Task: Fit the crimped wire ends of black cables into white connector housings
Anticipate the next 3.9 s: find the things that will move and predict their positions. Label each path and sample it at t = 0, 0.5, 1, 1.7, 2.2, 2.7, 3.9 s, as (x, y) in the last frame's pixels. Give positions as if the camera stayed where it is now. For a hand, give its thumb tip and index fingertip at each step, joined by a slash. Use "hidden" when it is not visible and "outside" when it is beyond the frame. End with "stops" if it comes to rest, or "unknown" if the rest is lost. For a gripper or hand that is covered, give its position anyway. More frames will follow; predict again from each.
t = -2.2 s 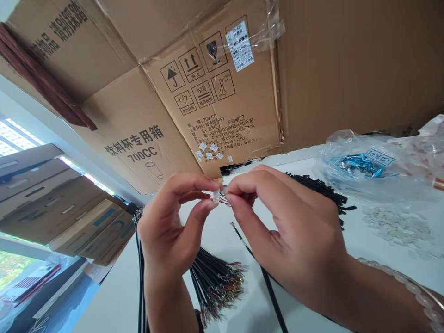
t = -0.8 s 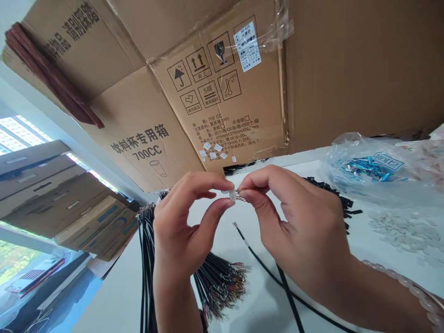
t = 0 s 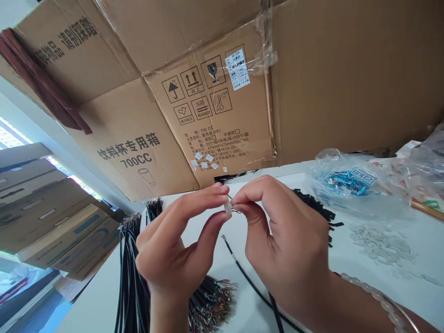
white connector housing: (228, 207) (232, 205) (233, 203) (235, 200) (234, 200) (224, 202) (234, 216)
black cable with crimped wire ends: (276, 313) (270, 307) (266, 304) (265, 296) (263, 293) (260, 290) (284, 241)
left hand: (221, 211)/(230, 199) (222, 209)/(233, 200) (223, 209)/(233, 199) (230, 206)/(236, 195) (230, 205)/(236, 194) (220, 207)/(222, 197) (231, 217)/(239, 210)
right hand: (249, 193)/(239, 215) (259, 195)/(243, 219) (259, 197)/(243, 218) (257, 194)/(244, 214) (256, 192)/(244, 212) (244, 193)/(235, 210) (253, 209)/(251, 197)

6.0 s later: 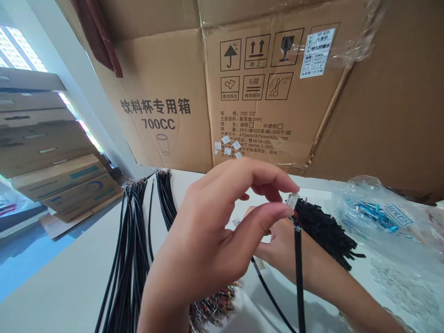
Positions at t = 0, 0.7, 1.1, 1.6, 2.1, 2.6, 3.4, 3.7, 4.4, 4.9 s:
white connector housing: (292, 201) (299, 202) (297, 201) (315, 211) (313, 211) (314, 211) (267, 196) (277, 200) (291, 197) (286, 191)
black cable with crimped wire ends: (300, 276) (331, 284) (329, 293) (351, 308) (347, 305) (348, 307) (297, 293) (314, 287) (344, 306) (349, 314)
black cable with white connector: (273, 301) (273, 330) outside outside (261, 329) (263, 331) (259, 277) (274, 285) outside outside
left hand: (285, 200)/(290, 193) (283, 202)/(299, 194) (313, 206)/(297, 201) (330, 216)/(323, 215) (324, 215)/(315, 212) (326, 215)/(315, 212) (264, 195)/(272, 192) (273, 194)/(283, 196) (284, 193)/(298, 193) (283, 192)/(295, 190)
right hand: (243, 235)/(251, 241) (242, 307)/(269, 296) outside/(268, 305) outside/(260, 311) outside/(254, 306) outside/(254, 305) (233, 237)/(239, 235) unknown

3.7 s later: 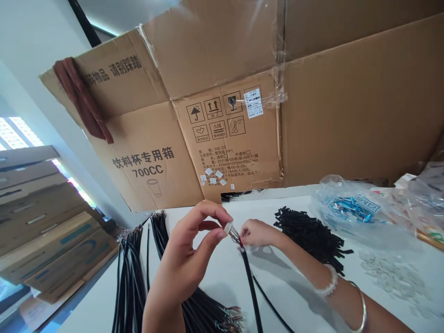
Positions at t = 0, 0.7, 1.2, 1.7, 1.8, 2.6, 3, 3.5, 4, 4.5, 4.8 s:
white connector housing: (228, 228) (233, 224) (232, 220) (234, 224) (236, 225) (241, 225) (246, 224) (246, 218) (249, 226) stops
black cable with crimped wire ends: (251, 285) (264, 291) (269, 296) (270, 291) (275, 292) (282, 296) (282, 302) (279, 285) (289, 297) (291, 294) (292, 294)
black cable with white connector: (268, 306) (322, 331) stops
left hand: (224, 224)/(232, 224) (229, 223)/(237, 221) (232, 221)/(237, 218) (230, 224)/(237, 221) (232, 226)/(239, 222) (237, 227)/(245, 221) (243, 226)/(251, 221) (245, 220)/(251, 214) (244, 226)/(253, 220) (244, 228)/(254, 222) (244, 225)/(252, 219)

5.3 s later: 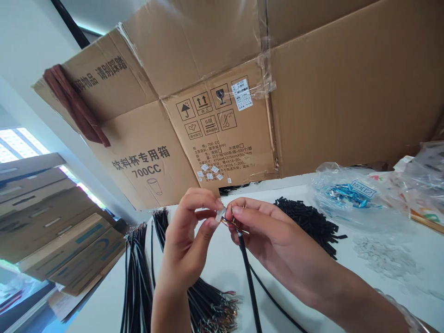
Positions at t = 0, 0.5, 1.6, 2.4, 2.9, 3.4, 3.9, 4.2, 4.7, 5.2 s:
white connector housing: (220, 215) (219, 216) hidden hidden hidden hidden hidden (228, 206) (233, 205) (238, 203)
black cable with crimped wire ends: (250, 279) (249, 281) (253, 287) (254, 289) (260, 290) (255, 290) (253, 291) (256, 292) (260, 293) (268, 298)
left hand: (217, 217)/(223, 211) (216, 217)/(223, 212) (221, 210)/(228, 209) (221, 210)/(226, 215) (225, 212)/(231, 216) (221, 205)/(225, 209) (222, 205)/(227, 209) (224, 205)/(226, 208) (230, 205)/(233, 209) (235, 209)/(238, 212)
right hand: (228, 205)/(229, 218) (225, 206)/(227, 218) (227, 211)/(226, 217) (226, 211)/(229, 217) (230, 216)/(234, 221) (229, 209)/(228, 212) (234, 211)/(231, 217) (232, 210)/(230, 210) (235, 207)/(236, 211) (233, 223)/(241, 218)

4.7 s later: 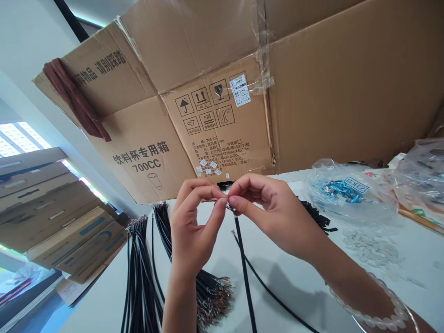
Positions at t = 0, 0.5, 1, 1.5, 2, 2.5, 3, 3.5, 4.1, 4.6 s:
white connector housing: (224, 196) (229, 195) (227, 195) (221, 197) (220, 204) (218, 210) (223, 208) (222, 207) (244, 287) hidden
left hand: (223, 197)/(225, 200) (226, 200)/(229, 203) (220, 202)/(225, 205) (215, 198)/(221, 203) (216, 200)/(222, 213) (215, 204)/(224, 231) (223, 206)/(230, 214) (215, 196)/(226, 202) unknown
right hand: (226, 198)/(227, 202) (224, 212)/(231, 209) (227, 200)/(235, 206) (225, 196)/(228, 205) (219, 203)/(229, 211) (222, 210)/(228, 218) (223, 206)/(233, 212) (225, 203)/(228, 216) (246, 285)/(256, 281) unknown

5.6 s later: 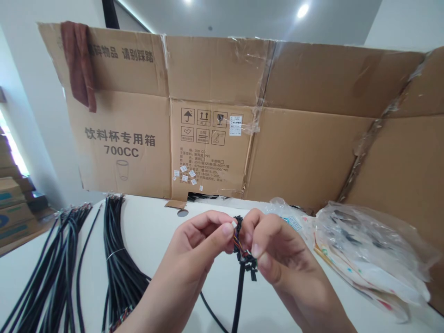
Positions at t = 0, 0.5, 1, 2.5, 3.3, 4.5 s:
white connector housing: (234, 224) (231, 220) (248, 239) (248, 235) stops
black cable with crimped wire ends: (239, 292) (235, 291) (246, 302) (241, 289) (238, 293) (236, 288)
left hand: (241, 220)/(243, 233) (236, 217)/(235, 226) (252, 239)/(249, 240) (250, 234)/(239, 218) (246, 231)/(229, 216) (245, 233)/(250, 232)
right hand: (256, 255)/(258, 263) (241, 232)/(240, 245) (241, 252)/(250, 266) (243, 239)/(251, 254) (240, 239)/(247, 253) (239, 227)/(235, 243)

